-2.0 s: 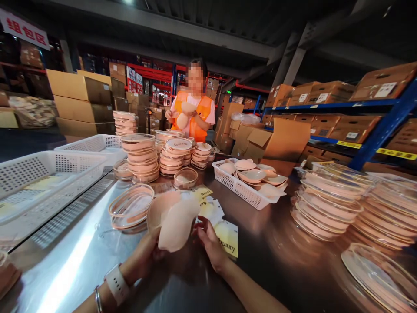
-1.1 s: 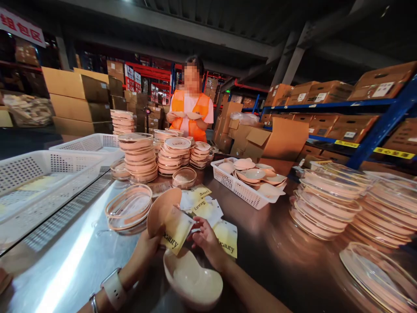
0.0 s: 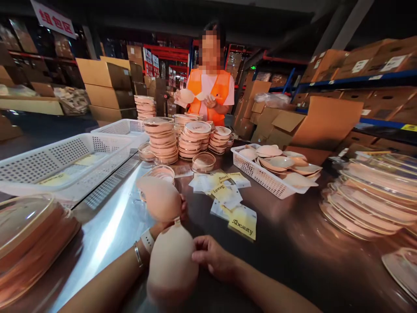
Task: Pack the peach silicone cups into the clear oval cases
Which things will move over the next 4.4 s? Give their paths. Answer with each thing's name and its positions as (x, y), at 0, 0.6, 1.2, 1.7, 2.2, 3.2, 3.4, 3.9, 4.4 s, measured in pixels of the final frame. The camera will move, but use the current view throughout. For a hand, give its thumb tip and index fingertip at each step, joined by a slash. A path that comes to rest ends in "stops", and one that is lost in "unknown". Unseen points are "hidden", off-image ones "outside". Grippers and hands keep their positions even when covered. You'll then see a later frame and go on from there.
joined pair of peach silicone cups: (169, 235) (197, 229) (204, 238) (205, 240) (204, 239) (205, 242) (201, 232) (206, 229) (208, 232)
left hand: (181, 197)/(183, 203) (184, 201)/(187, 200) (195, 218)/(195, 202) (197, 220)/(198, 204) (195, 210)/(190, 197) (194, 210)/(186, 197) (200, 223)/(196, 201) (205, 233)/(203, 212) (203, 240)/(202, 219)
right hand: (192, 261)/(188, 254) (211, 219)/(210, 219) (210, 216)/(204, 216) (209, 218)/(204, 216) (207, 223)/(202, 216) (207, 224)/(202, 210) (213, 227)/(206, 203) (217, 220)/(205, 214) (216, 228)/(203, 223)

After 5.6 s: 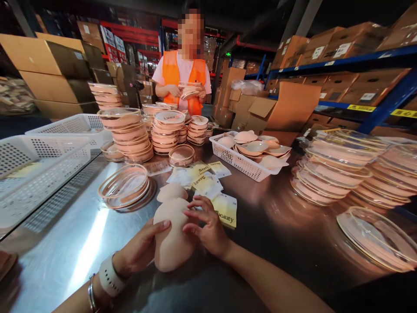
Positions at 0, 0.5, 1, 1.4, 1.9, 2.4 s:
joined pair of peach silicone cups: (173, 228) (174, 233) (174, 228) (173, 230) (176, 234) (174, 245)
left hand: (172, 220)/(181, 206) (174, 220)/(182, 209) (174, 220)/(178, 204) (178, 234)/(186, 216) (169, 219)/(179, 205) (178, 231)/(182, 223)
right hand: (184, 229)/(182, 214) (184, 217)/(186, 224) (186, 226)/(182, 209) (173, 253)/(173, 221) (189, 231)/(179, 225) (186, 264)/(170, 244)

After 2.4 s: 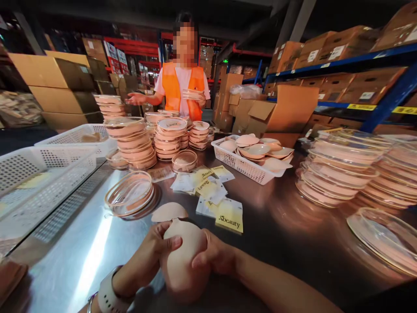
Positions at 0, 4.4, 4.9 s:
joined pair of peach silicone cups: (182, 252) (192, 273) (189, 237)
left hand: (186, 237)/(189, 229) (188, 239)/(180, 243) (182, 228)/(176, 234)
right hand: (196, 272)/(178, 251) (189, 235)/(189, 251) (201, 211)/(204, 220)

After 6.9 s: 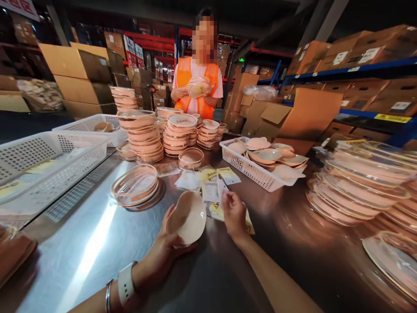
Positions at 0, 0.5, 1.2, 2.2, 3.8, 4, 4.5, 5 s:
joined pair of peach silicone cups: (187, 219) (179, 211) (187, 236) (180, 222) (182, 225) (181, 227) (182, 224) (183, 219)
yellow and white beauty packet: (222, 188) (195, 223) (189, 203) (175, 193) (177, 202) (172, 207) (174, 208) (171, 205)
left hand: (184, 240)/(175, 206) (182, 224)/(180, 203) (171, 209)/(179, 205) (170, 206)/(176, 197) (178, 211)/(181, 208) (177, 214)/(182, 209) (176, 210)/(187, 208) unknown
right hand: (219, 197)/(213, 196) (201, 217)/(205, 195) (216, 240)/(210, 246) (196, 227)/(188, 223) (189, 251)/(191, 203) (188, 258)/(189, 206) (191, 248)/(195, 200) (190, 246)/(194, 200)

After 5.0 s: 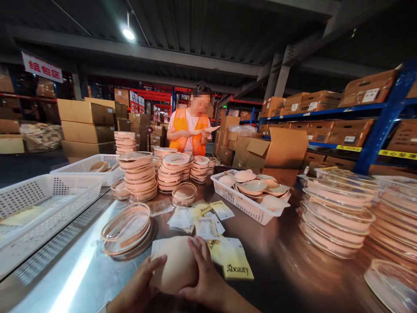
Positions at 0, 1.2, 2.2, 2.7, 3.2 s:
joined pair of peach silicone cups: (175, 265) (195, 241) (183, 260) (177, 265) (179, 257)
yellow and white beauty packet: (162, 245) (188, 244) (173, 265) (168, 276) hidden
clear oval case: (126, 225) (125, 224) (130, 233) stops
right hand: (182, 303)/(186, 241) (201, 245)/(199, 232) (204, 248)/(201, 232) (202, 257)/(202, 233) (204, 260)/(202, 261)

